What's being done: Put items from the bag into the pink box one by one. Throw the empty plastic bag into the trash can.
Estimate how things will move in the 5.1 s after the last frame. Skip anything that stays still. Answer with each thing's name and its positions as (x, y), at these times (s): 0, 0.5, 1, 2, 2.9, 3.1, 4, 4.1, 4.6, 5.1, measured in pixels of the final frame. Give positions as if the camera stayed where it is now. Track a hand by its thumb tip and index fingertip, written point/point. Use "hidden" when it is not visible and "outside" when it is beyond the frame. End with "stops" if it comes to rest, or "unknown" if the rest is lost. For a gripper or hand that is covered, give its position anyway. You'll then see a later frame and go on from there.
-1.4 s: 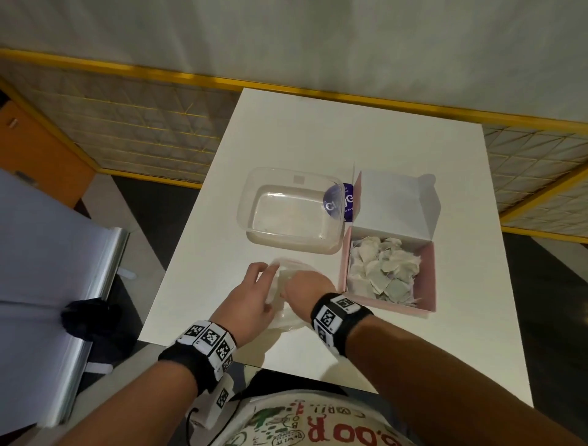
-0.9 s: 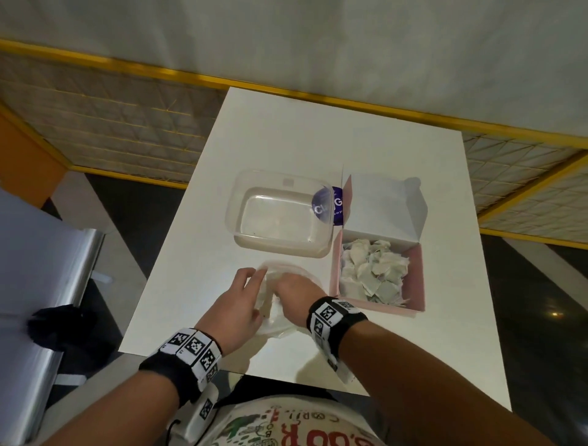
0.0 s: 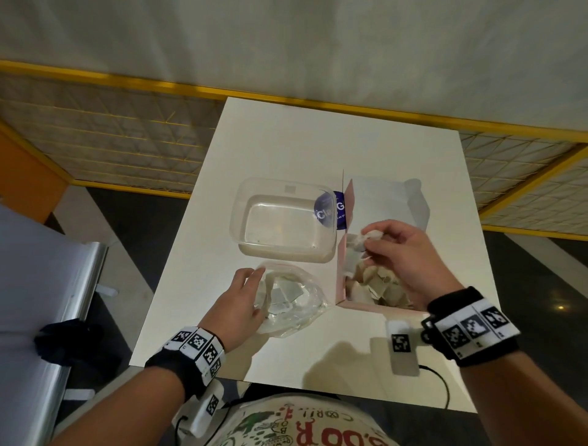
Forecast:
clear plastic bag: (290, 300) (290, 300) (290, 300) (290, 300) (290, 300) (290, 300) (290, 300) (290, 300) (290, 300) (300, 311)
white tea bag: (284, 292) (284, 292) (323, 287) (395, 278) hidden hidden hidden hidden hidden hidden
white tea bag: hidden hidden hidden (300, 307) (300, 307) (300, 307) (291, 317) (295, 307) (397, 248) (387, 253)
left hand: (262, 306)/(262, 267) (265, 311)/(265, 269) (260, 321)/(261, 277) (272, 317)/(269, 276) (273, 319)/(271, 272) (276, 320)/(273, 273) (268, 325)/(281, 280) (269, 326)/(279, 279) (276, 324)/(275, 273) (247, 296)/(258, 268)
right hand: (366, 247)/(364, 237) (300, 292)/(302, 297) (280, 300)/(274, 295) (402, 277)/(403, 280) (399, 303)/(387, 311) (347, 284)/(340, 289) (293, 320)/(288, 319) (299, 317)/(296, 313) (392, 257)/(404, 254) (320, 338)/(303, 308)

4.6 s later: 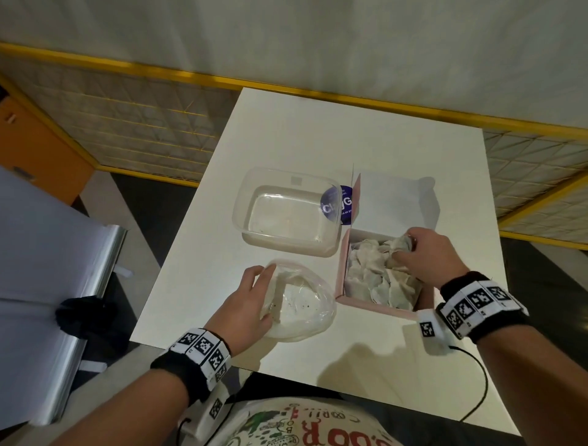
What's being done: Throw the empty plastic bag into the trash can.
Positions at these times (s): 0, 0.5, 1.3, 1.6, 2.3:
clear plastic bag: (299, 302) (281, 292) (265, 264) (257, 273) (340, 276)
left hand: (271, 313)/(273, 263) (243, 283)/(256, 257) (287, 284)/(261, 229) (272, 277)/(280, 251) (338, 284)/(352, 269)
right hand: (395, 255)/(407, 253) (312, 330)/(297, 300) (267, 236)/(251, 245) (241, 233)/(240, 248) (335, 273)/(329, 259)

